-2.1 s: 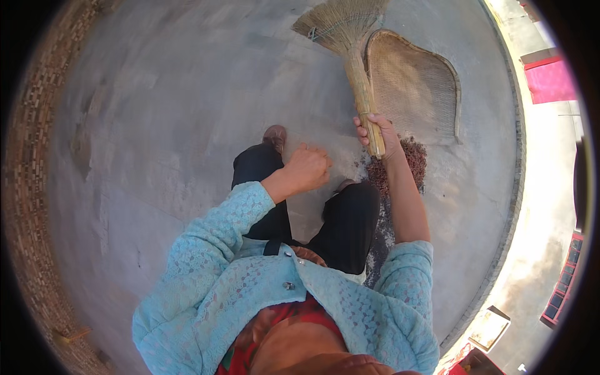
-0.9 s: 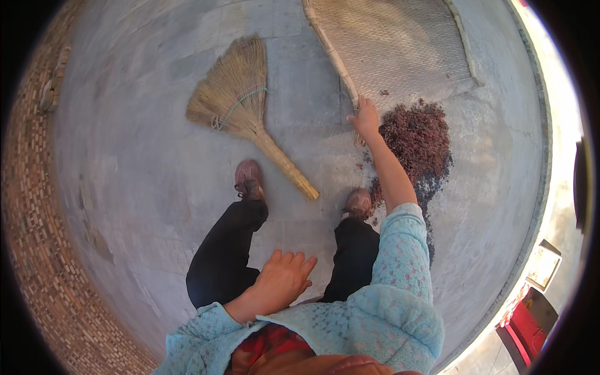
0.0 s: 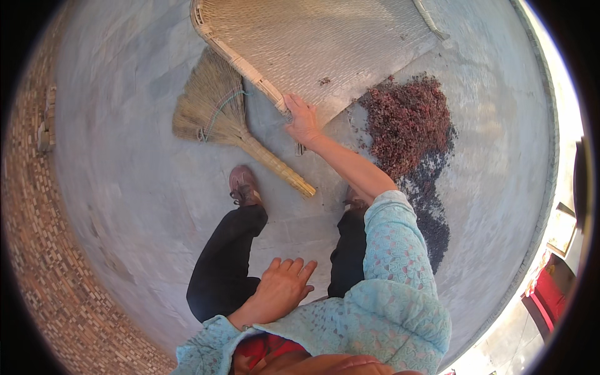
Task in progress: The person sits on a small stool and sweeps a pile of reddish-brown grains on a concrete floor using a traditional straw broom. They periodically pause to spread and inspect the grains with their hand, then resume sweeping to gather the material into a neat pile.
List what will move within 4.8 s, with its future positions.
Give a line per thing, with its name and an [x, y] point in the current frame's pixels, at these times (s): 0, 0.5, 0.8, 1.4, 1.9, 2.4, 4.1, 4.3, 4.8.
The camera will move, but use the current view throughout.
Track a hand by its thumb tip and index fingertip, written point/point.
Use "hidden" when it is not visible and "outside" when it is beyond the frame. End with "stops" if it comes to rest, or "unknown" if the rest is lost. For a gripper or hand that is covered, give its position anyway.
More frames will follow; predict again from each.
woven winnowing basket: [314, 39] [294, 59] stops
pile of reddish-brown grains: [407, 122] [407, 122] [407, 119] [407, 131] [410, 130] [408, 133] [407, 137] [404, 135] [409, 133]
left hand: [311, 289]/[313, 265] [310, 288]/[314, 264] [305, 286]/[308, 262] [303, 286]/[306, 261] [300, 283]/[304, 259] [297, 283]/[301, 258] stops
right hand: [285, 126]/[284, 96] [326, 116]/[331, 90] [383, 141]/[397, 112] [393, 180]/[418, 159] [370, 155]/[382, 128] [408, 153]/[422, 144] [397, 154]/[406, 140] [417, 140]/[433, 131] [379, 135]/[403, 117]

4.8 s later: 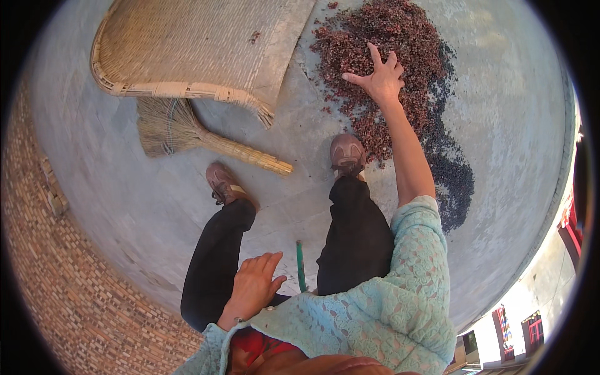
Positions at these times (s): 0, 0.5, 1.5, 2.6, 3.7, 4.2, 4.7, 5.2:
right hand: [349, 78]/[373, 47] [400, 89]/[418, 71] [365, 83]/[360, 57] [380, 27]/[401, 11] [416, 89]/[441, 82] [355, 103]/[365, 75] [416, 77]/[436, 71] [362, 62]/[389, 38]

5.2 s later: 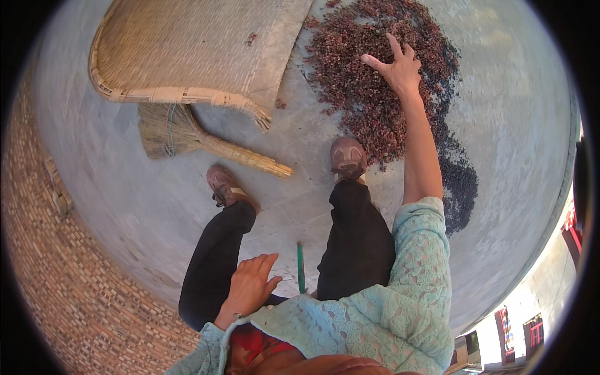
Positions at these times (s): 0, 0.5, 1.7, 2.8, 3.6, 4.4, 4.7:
right hand: [362, 62]/[389, 36] [366, 93]/[367, 67] [449, 91]/[435, 79] [401, 113]/[415, 95] [327, 84]/[349, 39] [339, 74]/[339, 35] [344, 68]/[340, 52]

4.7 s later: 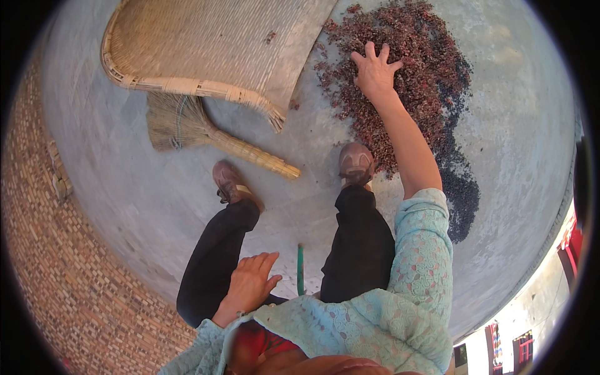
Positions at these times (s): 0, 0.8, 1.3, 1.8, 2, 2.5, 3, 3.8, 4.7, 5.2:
straw hand broom: [199, 128] [199, 128] [199, 128] [199, 128] [199, 128] [199, 128] [199, 128] [208, 141] [297, 57] [440, 39]
pile of reddish-brown grains: [397, 80] [400, 82] [400, 82] [396, 86] [400, 85] [397, 87] [392, 92] stops
right hand: [360, 74]/[358, 59] [398, 106]/[411, 83] [368, 120]/[372, 91] [437, 105]/[454, 93] [455, 110]/[454, 99] [427, 97]/[446, 86] [305, 154]/[305, 143] [322, 173]/[314, 151] [381, 162]/[388, 137] [434, 185]/[444, 164]

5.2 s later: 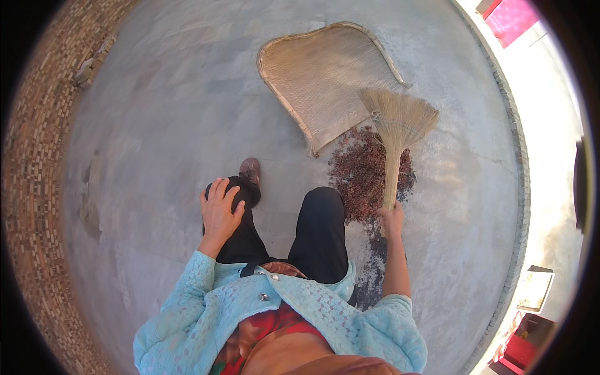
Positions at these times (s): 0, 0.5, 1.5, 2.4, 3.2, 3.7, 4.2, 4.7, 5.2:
straw hand broom: [397, 133] [383, 117] [376, 186] [376, 189] [378, 202] [381, 199] [379, 183] [382, 174] [382, 206]
right hand: [380, 209]/[387, 201] [363, 163]/[367, 161] [345, 250]/[351, 246] [346, 254]/[352, 252] [352, 264]/[358, 260] [354, 260]/[361, 258] [355, 248]/[361, 245] [358, 234]/[363, 232] [357, 276]/[363, 273]

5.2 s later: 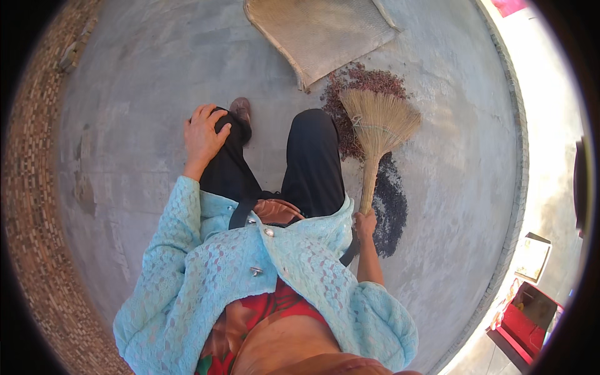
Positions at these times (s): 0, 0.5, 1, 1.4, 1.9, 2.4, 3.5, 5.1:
straw hand broom: [377, 136] [369, 152] [372, 175] [378, 170] [394, 148] [390, 122] [374, 148] [367, 141]
right hand: [356, 214]/[362, 212] [354, 236]/[361, 232] [350, 260]/[359, 254] [356, 257]/[363, 253] [360, 233]/[365, 229] [357, 202]/[361, 200] [354, 225]/[359, 221] [349, 223]/[354, 220]

